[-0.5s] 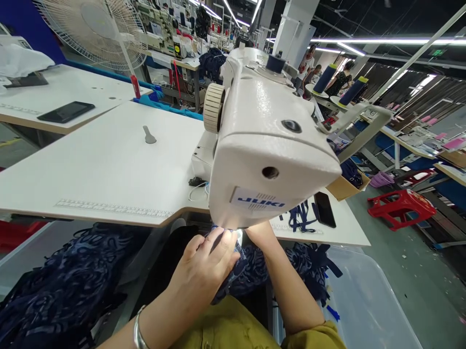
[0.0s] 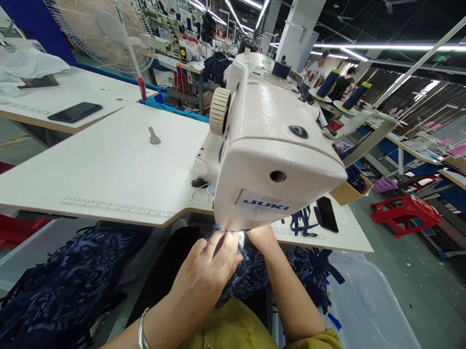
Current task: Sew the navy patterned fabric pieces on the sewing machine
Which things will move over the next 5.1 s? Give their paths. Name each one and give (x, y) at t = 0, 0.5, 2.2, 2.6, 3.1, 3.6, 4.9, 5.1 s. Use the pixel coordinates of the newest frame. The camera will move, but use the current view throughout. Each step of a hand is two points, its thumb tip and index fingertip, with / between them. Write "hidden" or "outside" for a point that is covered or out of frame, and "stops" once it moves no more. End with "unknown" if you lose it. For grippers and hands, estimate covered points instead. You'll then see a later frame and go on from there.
navy patterned fabric piece: (246, 269) (243, 271) (247, 275) (248, 279) (230, 320) (237, 273) (247, 266) (250, 266)
left hand: (239, 253)/(240, 239) (235, 255)/(236, 236) (233, 259)/(239, 244) (231, 261)/(247, 245) (238, 294)/(233, 309) (223, 265)/(243, 249) (232, 253)/(237, 236) (238, 258)/(239, 237)

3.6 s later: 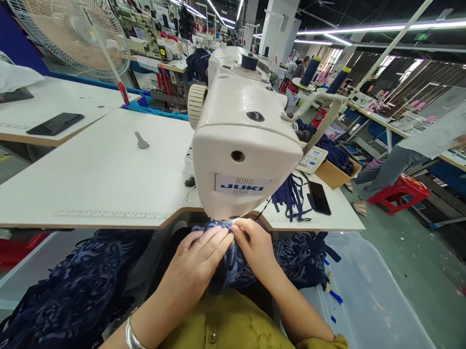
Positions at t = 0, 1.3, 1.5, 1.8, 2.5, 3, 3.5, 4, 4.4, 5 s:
navy patterned fabric piece: (233, 260) (243, 253) (246, 253) (248, 251) (236, 259) stops
left hand: (219, 254)/(236, 238) (227, 243)/(231, 227) (233, 247)/(232, 228) (253, 269)/(235, 230) (212, 253)/(233, 237) (209, 252)/(231, 236) (210, 248)/(230, 232) (212, 250)/(228, 232) (208, 251)/(225, 232) (212, 252)/(228, 235)
right hand: (235, 229)/(232, 230) (256, 225)/(258, 229) (265, 231)/(271, 238) (268, 235)/(274, 245) (237, 227)/(234, 221) (239, 224)/(231, 226) (238, 219)/(231, 225) (238, 220)/(231, 229) (238, 219)/(230, 226) (244, 221)/(239, 218)

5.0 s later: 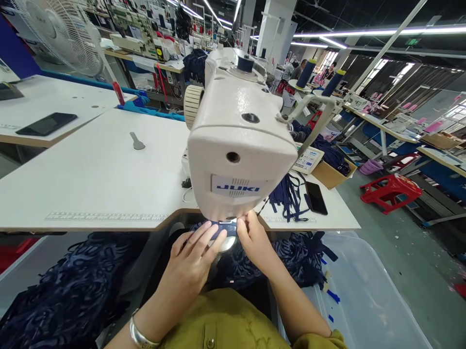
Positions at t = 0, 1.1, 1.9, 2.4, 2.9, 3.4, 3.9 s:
navy patterned fabric piece: (233, 262) (270, 258) (218, 282) (214, 282) (216, 279) (219, 281) (228, 278)
navy strap with slider: hidden hidden (214, 253) (215, 250) (218, 248) (225, 250) (232, 251)
right hand: (241, 222)/(237, 219) (331, 215)/(329, 219) (227, 256)/(220, 252) (224, 250)/(218, 244) (225, 255)/(215, 247) (225, 258)/(218, 253) (239, 247)/(230, 239)

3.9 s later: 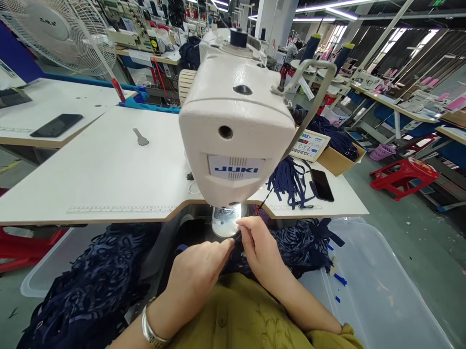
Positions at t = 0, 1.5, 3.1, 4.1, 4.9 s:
navy patterned fabric piece: (234, 260) (234, 261) (233, 252) (241, 245) (244, 244)
navy strap with slider: (237, 236) (245, 244) (246, 214) hidden hidden
left hand: (226, 253)/(230, 243) (232, 257)/(232, 263) (229, 232)/(229, 222) (233, 234)/(238, 219) (234, 231)/(236, 215)
right hand: (243, 232)/(235, 225) (237, 250)/(235, 249) (234, 224)/(235, 223) unknown

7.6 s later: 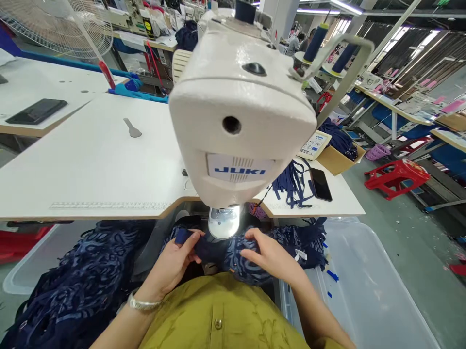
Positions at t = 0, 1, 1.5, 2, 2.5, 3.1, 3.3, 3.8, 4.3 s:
navy patterned fabric piece: (232, 254) (244, 252) (240, 250) (238, 251) (238, 252) (240, 251) (239, 252) (241, 251) (232, 249)
left hand: (200, 231)/(206, 236) (220, 241)/(230, 225) (222, 243)/(230, 224) (226, 239)/(228, 218) (226, 239)/(228, 218) (225, 238)/(222, 218) (224, 239)/(223, 218) (226, 239)/(229, 218) (195, 241)/(215, 225)
right hand: (244, 249)/(245, 239) (234, 219)/(240, 223) (243, 217)/(235, 207) (238, 208)/(233, 215) (238, 207)/(234, 216) (238, 208)/(234, 216) (240, 207)/(239, 205) (249, 222)/(247, 222) (228, 219)/(228, 225)

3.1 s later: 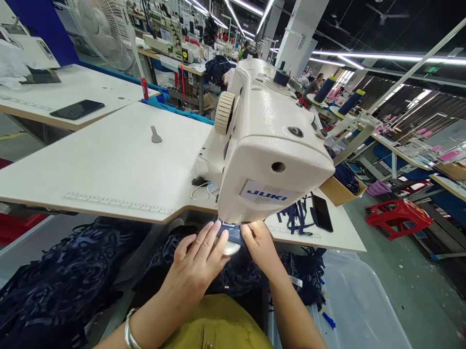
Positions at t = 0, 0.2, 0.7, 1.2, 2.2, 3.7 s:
navy patterned fabric piece: (242, 270) (241, 272) (241, 271) (235, 266) (237, 266) (232, 265)
left hand: (229, 254)/(229, 232) (228, 255)/(230, 233) (230, 254)/(235, 234) (200, 252)/(223, 239) (217, 252)/(235, 237) (220, 269)/(231, 252)
right hand: (244, 224)/(239, 232) (246, 224)/(244, 222) (251, 241)/(249, 240) (234, 235)/(233, 241) (246, 222)/(246, 224) (284, 202)/(280, 206)

